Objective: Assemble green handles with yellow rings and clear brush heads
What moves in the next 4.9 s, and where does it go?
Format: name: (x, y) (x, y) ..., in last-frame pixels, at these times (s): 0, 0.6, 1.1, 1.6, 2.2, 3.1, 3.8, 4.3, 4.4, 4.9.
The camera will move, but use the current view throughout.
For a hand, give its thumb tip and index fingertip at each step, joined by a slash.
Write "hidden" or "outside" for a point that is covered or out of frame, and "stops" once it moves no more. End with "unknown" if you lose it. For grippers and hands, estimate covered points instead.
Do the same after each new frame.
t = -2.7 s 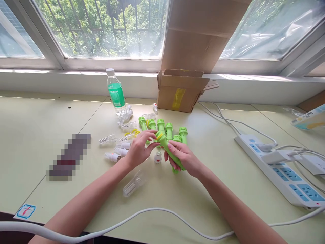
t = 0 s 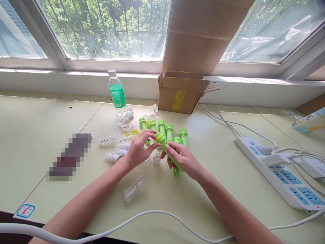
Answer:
green plastic handle: (170, 151) (171, 151) (171, 152) (172, 151) (169, 146) (165, 141) (166, 143) stops
yellow ring: (159, 138) (161, 138) (161, 138) (162, 138) (156, 133) (152, 128) (153, 130) (153, 130) (153, 130) (155, 133)
left hand: (159, 145)/(156, 141) (159, 145)/(158, 140) (159, 146)/(158, 140) (158, 144)/(157, 142) (156, 140)/(152, 137) (152, 135)/(148, 133) (153, 136)/(150, 134) (153, 136)/(149, 134) (153, 137)/(150, 134) (155, 139)/(152, 138)
right hand: (166, 147)/(163, 152) (167, 147)/(165, 149) (169, 144)/(167, 152) (167, 146)/(164, 149) (184, 140)/(180, 134) unknown

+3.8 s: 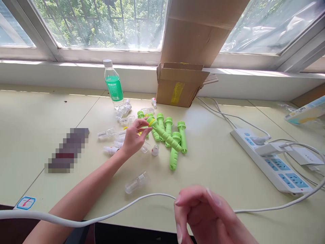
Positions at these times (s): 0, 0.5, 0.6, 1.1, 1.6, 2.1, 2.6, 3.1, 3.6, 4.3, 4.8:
yellow ring: (152, 122) (152, 122) (152, 122) (154, 125) (156, 126) (156, 127) (156, 127) (157, 128) stops
left hand: (152, 128)/(149, 126) (152, 128)/(148, 126) (152, 129)/(148, 126) (153, 131)/(151, 130) (154, 132)/(153, 130) (154, 133)/(153, 129) (154, 133)/(153, 130) (153, 134)/(153, 132) (155, 135)/(154, 132) stops

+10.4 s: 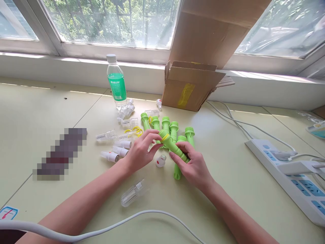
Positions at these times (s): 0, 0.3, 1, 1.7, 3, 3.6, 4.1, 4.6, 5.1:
white tapered insert: (161, 161) (161, 161) (161, 161) (161, 161) (162, 160) (157, 143) (148, 132) stops
left hand: (161, 145)/(161, 142) (161, 145)/(161, 142) (160, 144)/(160, 142) (162, 147)/(161, 144) (170, 166)/(163, 158) (157, 142)/(155, 138) (140, 126)/(142, 124) (140, 125)/(143, 124) (139, 125)/(145, 123)
right hand: (171, 153)/(173, 149) (172, 153)/(171, 150) (173, 152)/(171, 151) (176, 150)/(172, 159) (179, 148)/(175, 155) (180, 148)/(174, 154) (175, 154)/(172, 147) (173, 156)/(170, 148) (172, 156)/(170, 148)

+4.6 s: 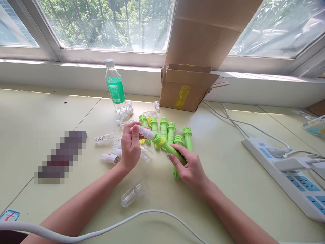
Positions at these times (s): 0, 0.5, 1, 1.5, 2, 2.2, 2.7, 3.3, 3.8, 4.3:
green plastic handle: (170, 150) (170, 150) (169, 151) (170, 151) (169, 152) (169, 152) (170, 150) (173, 149) (178, 145) (180, 145)
yellow ring: (161, 142) (161, 143) (160, 143) (161, 143) (159, 144) (159, 144) (162, 142) (167, 142) (175, 140) (176, 140)
white tapered insert: (146, 133) (146, 133) (146, 133) (146, 133) (146, 134) (146, 134) (149, 133) (156, 131) (165, 125) (166, 125)
left hand: (138, 126)/(141, 125) (137, 126)/(143, 124) (137, 126)/(143, 125) (138, 126)/(143, 125) (138, 125)/(143, 125) (141, 127)/(146, 126) (154, 134)/(152, 127) (156, 136)/(150, 125) (165, 162)/(152, 163) (149, 196)/(143, 180)
right hand: (170, 155)/(168, 148) (170, 156)/(167, 147) (170, 156)/(167, 148) (170, 156)/(167, 149) (169, 157)/(167, 148) (169, 157)/(168, 148) (170, 156)/(168, 148) (171, 155)/(170, 150) (175, 153)/(174, 149) (176, 152)/(175, 149)

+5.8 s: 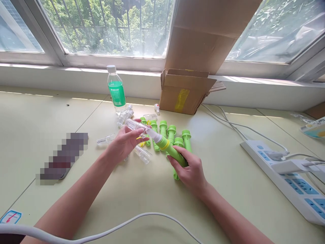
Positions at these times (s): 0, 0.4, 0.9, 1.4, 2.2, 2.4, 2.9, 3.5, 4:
green plastic handle: (172, 151) (172, 155) (179, 153) (179, 154) (176, 155) (172, 155) (173, 156) (172, 155) (171, 153)
yellow ring: (166, 145) (164, 148) (174, 146) (174, 146) (168, 148) (164, 149) (163, 148) (163, 147) (161, 145)
white tapered insert: (153, 134) (154, 140) (164, 135) (164, 136) (157, 140) (153, 142) (152, 140) stops
clear plastic brush head: (136, 127) (149, 138) (161, 133) (161, 132) (154, 138) (149, 139) (149, 137) stops
left hand: (143, 130)/(142, 120) (160, 149)/(155, 133) (138, 121)/(143, 130) (148, 131)/(151, 137) (144, 132)/(150, 133) (152, 137)/(150, 135) (153, 137)/(149, 128) (153, 137)/(146, 128) (150, 135)/(144, 128)

